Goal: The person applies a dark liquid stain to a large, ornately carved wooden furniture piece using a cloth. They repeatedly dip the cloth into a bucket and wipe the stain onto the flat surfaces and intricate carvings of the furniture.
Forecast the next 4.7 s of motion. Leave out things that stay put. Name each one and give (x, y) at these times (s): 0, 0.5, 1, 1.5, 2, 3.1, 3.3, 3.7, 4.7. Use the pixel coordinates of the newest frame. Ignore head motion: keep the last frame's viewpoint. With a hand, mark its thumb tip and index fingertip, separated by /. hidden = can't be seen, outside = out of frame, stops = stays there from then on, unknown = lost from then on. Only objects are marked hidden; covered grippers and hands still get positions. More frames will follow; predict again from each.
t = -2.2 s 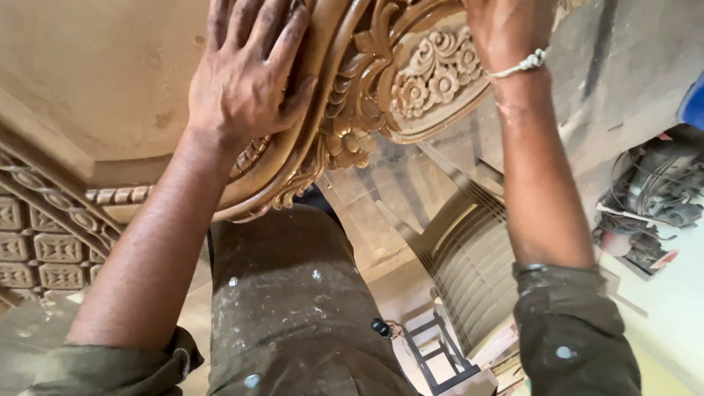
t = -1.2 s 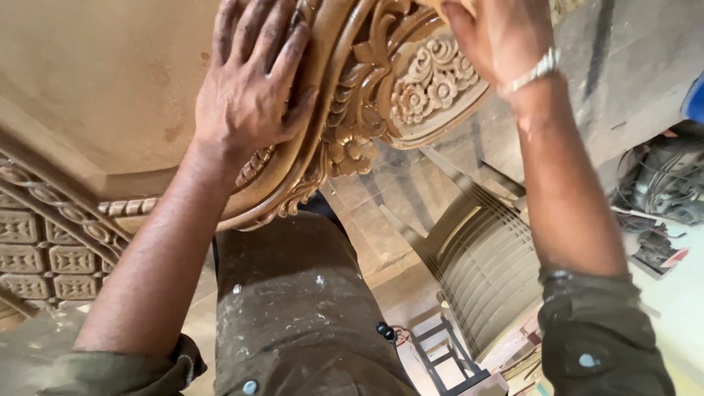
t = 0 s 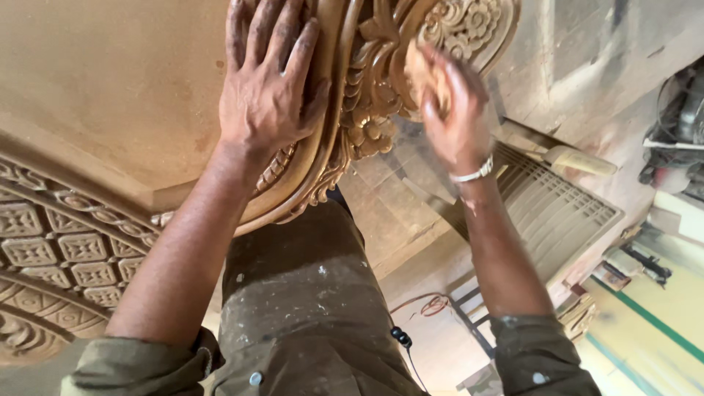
stained orange-tan cloth: (426, 76) (408, 62) (402, 90) (395, 82) (376, 115) hidden hidden hidden outside
left hand: (322, 85)/(305, 16) (325, 84)/(309, 25) (324, 86)/(313, 18) (329, 92)/(316, 20) (327, 99)/(315, 16) (324, 94)/(317, 22) (322, 94)/(316, 11) (328, 91)/(321, 9) (318, 75)/(314, 2)
right hand: (412, 79)/(411, 48) (406, 74)/(407, 44) (401, 89)/(415, 63) (399, 92)/(411, 69) (384, 129)/(393, 118) unknown

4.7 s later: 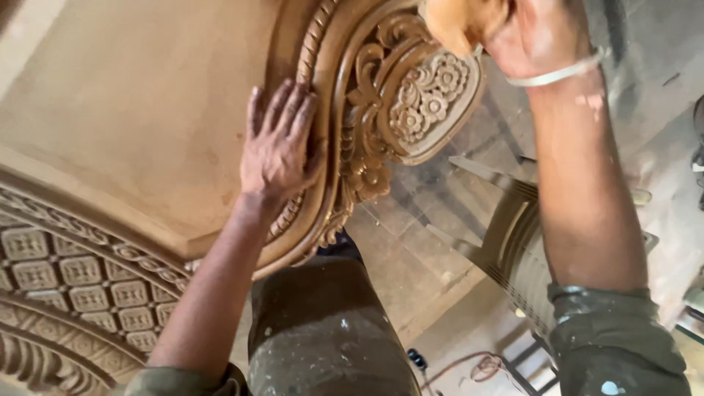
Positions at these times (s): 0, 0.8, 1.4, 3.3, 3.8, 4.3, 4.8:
stained orange-tan cloth: (462, 22) (425, 67) (420, 65) hidden (477, 54) (477, 58) (486, 48)
left hand: (320, 142)/(308, 89) (331, 120)/(310, 79) (337, 124)/(309, 72) (331, 115)/(307, 67) (327, 114)/(303, 68) (332, 109)/(299, 59) (329, 109)/(305, 62)
right hand: outside (434, 80)/(421, 71) (444, 65)/(432, 58) (479, 42)/(483, 40) (492, 63)/(480, 56) (484, 74)/(472, 66) (492, 53)/(491, 38)

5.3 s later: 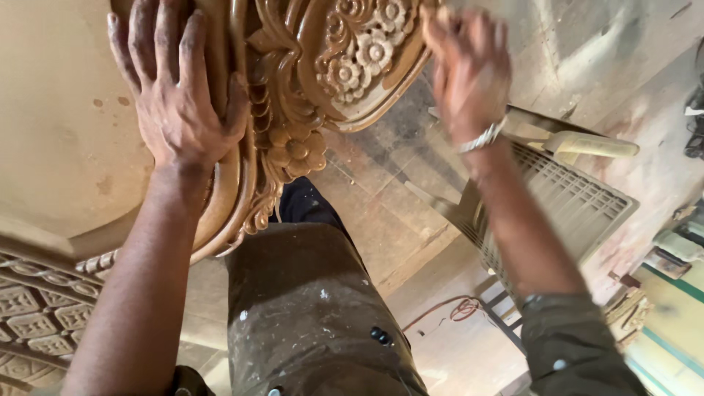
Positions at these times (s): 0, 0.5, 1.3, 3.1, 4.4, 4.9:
stained orange-tan cloth: (438, 18) (421, 61) (344, 107) hidden (364, 50) (362, 51)
right hand: (438, 43)/(433, 22) (415, 81)/(414, 79) (361, 107)/(348, 103) (383, 74)/(390, 69) (371, 44)/(364, 34) (364, 63)/(362, 60)

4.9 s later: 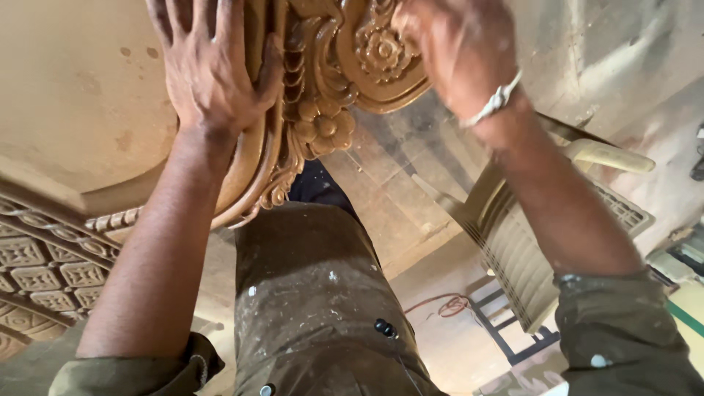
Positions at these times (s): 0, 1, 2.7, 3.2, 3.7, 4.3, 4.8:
stained orange-tan cloth: (403, 23) (381, 34) (433, 5) hidden hidden (431, 42) (408, 24)
right hand: (403, 36)/(401, 32) (393, 40)/(403, 16) outside unknown

